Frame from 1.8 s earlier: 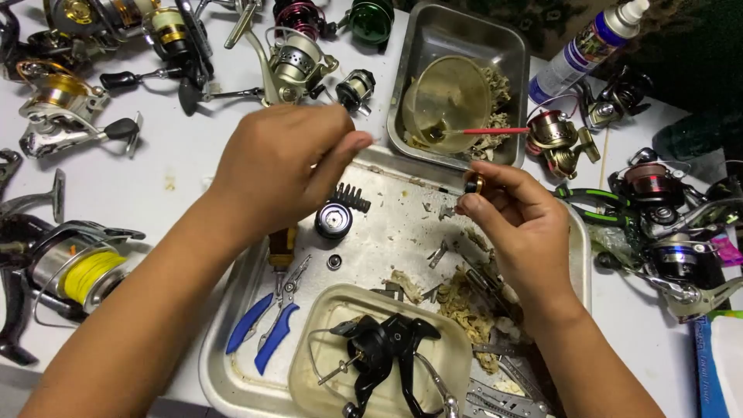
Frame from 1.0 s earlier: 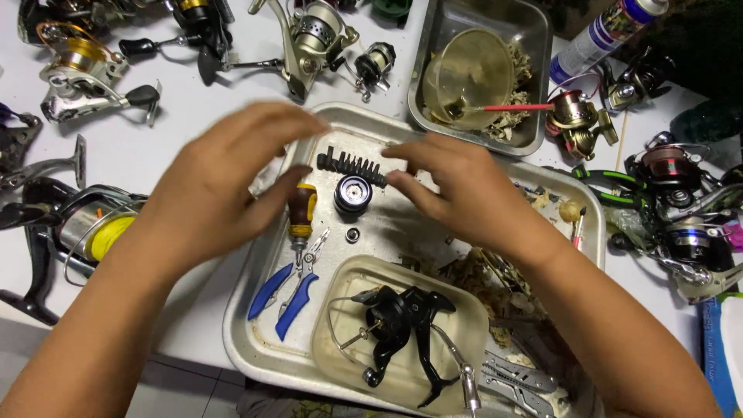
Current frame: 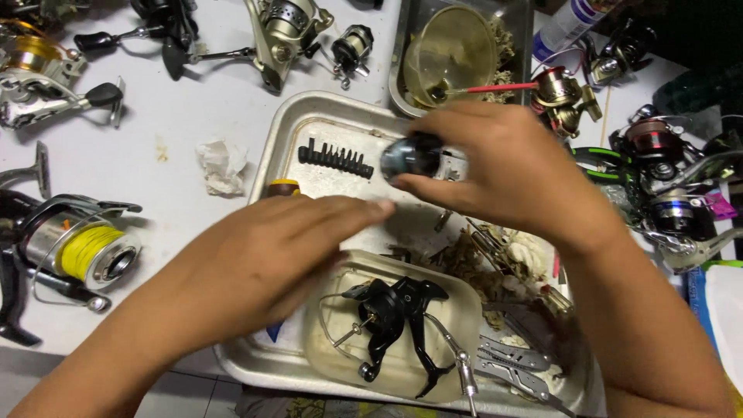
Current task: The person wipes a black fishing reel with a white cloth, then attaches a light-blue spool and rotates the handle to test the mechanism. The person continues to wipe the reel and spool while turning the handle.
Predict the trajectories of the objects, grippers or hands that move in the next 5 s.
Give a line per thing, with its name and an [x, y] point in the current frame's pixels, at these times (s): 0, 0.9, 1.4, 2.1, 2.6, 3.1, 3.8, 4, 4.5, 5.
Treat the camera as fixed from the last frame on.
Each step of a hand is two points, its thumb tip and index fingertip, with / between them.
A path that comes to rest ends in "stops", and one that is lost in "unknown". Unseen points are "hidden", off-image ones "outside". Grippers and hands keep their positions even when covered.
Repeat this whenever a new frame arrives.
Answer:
black spinning reel body with gold trim: [390, 309] [403, 301] [406, 318] [380, 134] [279, 83] [229, 61] [298, 98] [314, 111] [450, 105] [461, 148]
black spool with light-blue line: [410, 158] [523, 289] [506, 274] [501, 254] [501, 239] [322, 172] [332, 178] stops
stained white wiping cloth: [525, 253] [525, 253] [525, 253] [525, 253] [525, 253] [525, 253] [525, 253] [525, 253] [529, 255] [632, 255]
left hand: [338, 260]/[384, 210] [398, 340]/[409, 295] [407, 354]/[418, 296] [385, 106]/[411, 132] [257, 43]/[310, 60] [182, 12]/[252, 32] [279, 57]/[331, 79] [297, 72]/[351, 98] [473, 63]/[484, 73] [480, 112]/[495, 119]
right hand: [399, 183]/[406, 142] [516, 309]/[526, 265] [487, 299]/[496, 251] [504, 257]/[509, 224] [503, 246]/[519, 239] [320, 195]/[337, 176] [386, 330]/[394, 324] [386, 321]/[390, 296] [538, 253]/[537, 252] [660, 242]/[671, 225]

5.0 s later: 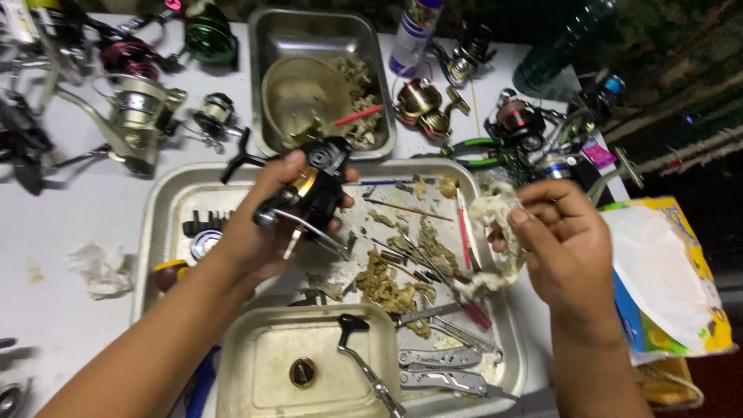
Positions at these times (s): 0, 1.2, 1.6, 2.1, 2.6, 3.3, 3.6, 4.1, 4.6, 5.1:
black spinning reel body with gold trim: [313, 188] [323, 224] [321, 235] [309, 215] [310, 210] [310, 200] [313, 200] [314, 196] [294, 197] [293, 201]
stained white wiping cloth: [493, 238] [331, 181] [350, 215] [380, 186] [320, 216] [308, 233] [315, 243] [309, 236] [284, 250] [288, 273]
left hand: [303, 157]/[341, 152] [289, 174]/[302, 235] [301, 183]/[337, 239] [263, 153]/[309, 131] [259, 157]/[304, 136] [273, 156]/[299, 127] [277, 156]/[302, 128] [284, 159]/[297, 134] [284, 161]/[254, 99] [285, 159]/[255, 101]
right hand: [515, 218]/[519, 200] [345, 192]/[333, 178] [369, 215]/[355, 203] [391, 162]/[384, 141] [335, 220]/[318, 214] [311, 248]/[305, 227] [323, 234]/[316, 221] [321, 230]/[312, 214] [309, 264]/[290, 247] [295, 267]/[289, 255]

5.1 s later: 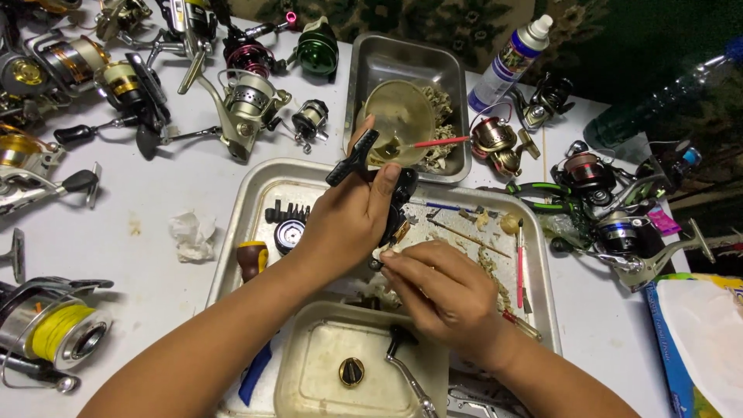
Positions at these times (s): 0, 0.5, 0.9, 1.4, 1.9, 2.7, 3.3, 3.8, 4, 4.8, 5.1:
black spinning reel body with gold trim: [388, 209] [397, 211] [396, 211] [396, 211] [400, 217] [402, 220] [402, 220] [406, 223] [408, 219] [395, 225] [389, 221]
stained white wiping cloth: [385, 273] [386, 262] [383, 262] [399, 256] [394, 274] [384, 280] [458, 245] [408, 272] [410, 264] [434, 236] [443, 227]
left hand: [395, 170]/[372, 115] [391, 172]/[395, 216] [389, 173]/[381, 153] [383, 159]/[379, 156] [388, 170]/[389, 165] [390, 175]/[389, 165] [392, 170]/[396, 165] [390, 174]/[411, 157] [394, 176]/[406, 148] [384, 170]/[415, 160] [380, 163]/[427, 173]
right hand: [386, 269]/[385, 257] [380, 275]/[382, 263] [378, 266]/[372, 255] [416, 240]/[405, 233] [386, 270]/[399, 264] [380, 262]/[387, 258] [471, 234]/[440, 195] [422, 270]/[405, 257] [407, 258]/[412, 240] [446, 236]/[442, 220] [443, 219]/[441, 218]

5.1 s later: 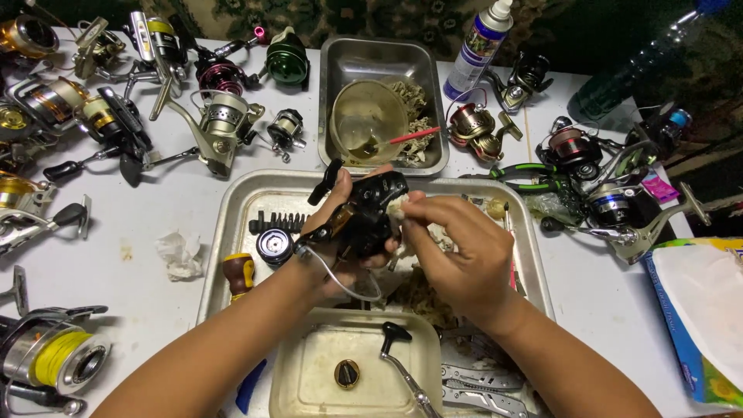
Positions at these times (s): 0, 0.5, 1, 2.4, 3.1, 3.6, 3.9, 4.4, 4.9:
black spinning reel body with gold trim: [362, 221] [360, 214] [364, 213] [368, 213] [371, 227] [362, 220] [364, 218] [370, 231] [392, 259]
stained white wiping cloth: [406, 221] [385, 223] [390, 225] [408, 238] [404, 243] [395, 183] [408, 188] [419, 183] [467, 200]
left hand: [343, 165]/[397, 168] [336, 169]/[381, 166] [341, 169]/[374, 161] [333, 181]/[348, 120] [359, 193]/[367, 131] [371, 195]/[376, 137] [381, 203]/[382, 151] [397, 214]/[404, 176] [425, 255]/[406, 230]
right hand: [407, 213]/[402, 212] [377, 232]/[372, 233] [388, 228]/[381, 226] [416, 206]/[404, 180] [403, 221]/[411, 199] [401, 205]/[389, 201] [406, 213]/[394, 212] [427, 209]/[421, 200] [425, 243]/[415, 212]

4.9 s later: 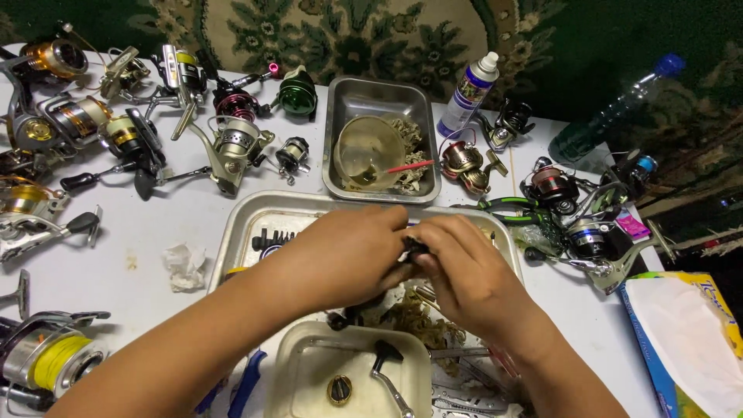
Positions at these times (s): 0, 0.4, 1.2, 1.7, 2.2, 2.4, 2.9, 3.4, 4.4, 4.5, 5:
black spinning reel body with gold trim: [389, 273] [429, 216] [365, 207] [342, 205] [352, 219] [360, 223] [354, 215] [354, 219] [353, 213] [356, 215] [375, 240]
stained white wiping cloth: [457, 222] [490, 235] [434, 270] [479, 209] [395, 218] [403, 234] [396, 254] [387, 255] [380, 249] [382, 256] [391, 285]
left hand: [419, 272]/[402, 249] [356, 240]/[360, 176] [367, 228]/[365, 188] [358, 221]/[331, 151] [374, 239]/[349, 171] [379, 244]/[357, 173] [370, 237]/[343, 174] [374, 235]/[343, 167] [365, 225]/[344, 167] [368, 228]/[348, 170] [376, 288]/[371, 189]
right hand: [420, 258]/[412, 230] [516, 197]/[506, 175] [446, 223]/[433, 188] [493, 215]/[480, 162] [409, 237]/[397, 225] [404, 237]/[399, 229] [400, 235]/[401, 230] [394, 230]/[394, 220] [382, 249]/[371, 242] [380, 251]/[368, 245] [392, 266]/[388, 268]

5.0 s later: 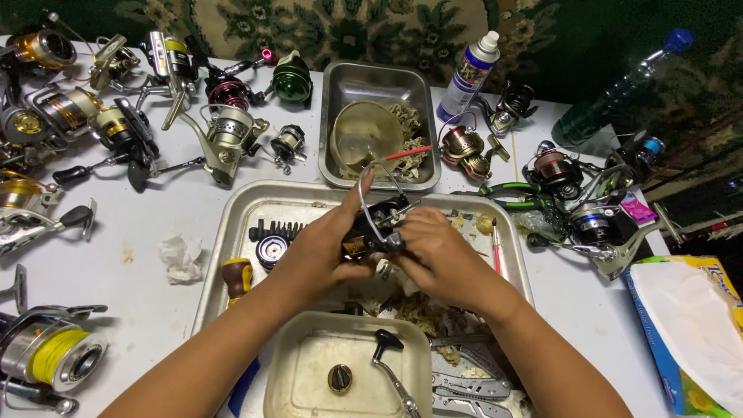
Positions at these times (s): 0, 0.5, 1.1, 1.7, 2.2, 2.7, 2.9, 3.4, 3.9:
black spinning reel body with gold trim: [371, 228] [350, 202] [345, 207] [343, 199] [343, 189] [358, 195] [364, 206] [349, 186] [338, 189]
stained white wiping cloth: [389, 273] [375, 236] hidden hidden [392, 194] [391, 225] [402, 252] [443, 205] [416, 214]
left hand: [374, 276]/[367, 175] [360, 214]/[343, 164] [352, 199]/[350, 185] [350, 195]/[347, 192] [353, 188]/[339, 172] [369, 211]/[346, 155] [375, 224]/[359, 157] [350, 197]/[344, 166] [339, 189]/[325, 152]
right hand: [390, 254]/[385, 255] [379, 242]/[371, 239] [370, 247]/[363, 246] [390, 222]/[380, 227] [400, 204]/[390, 189] [387, 233]/[393, 224] [391, 237]/[398, 244] [471, 182]/[439, 172] [413, 195]/[409, 195]

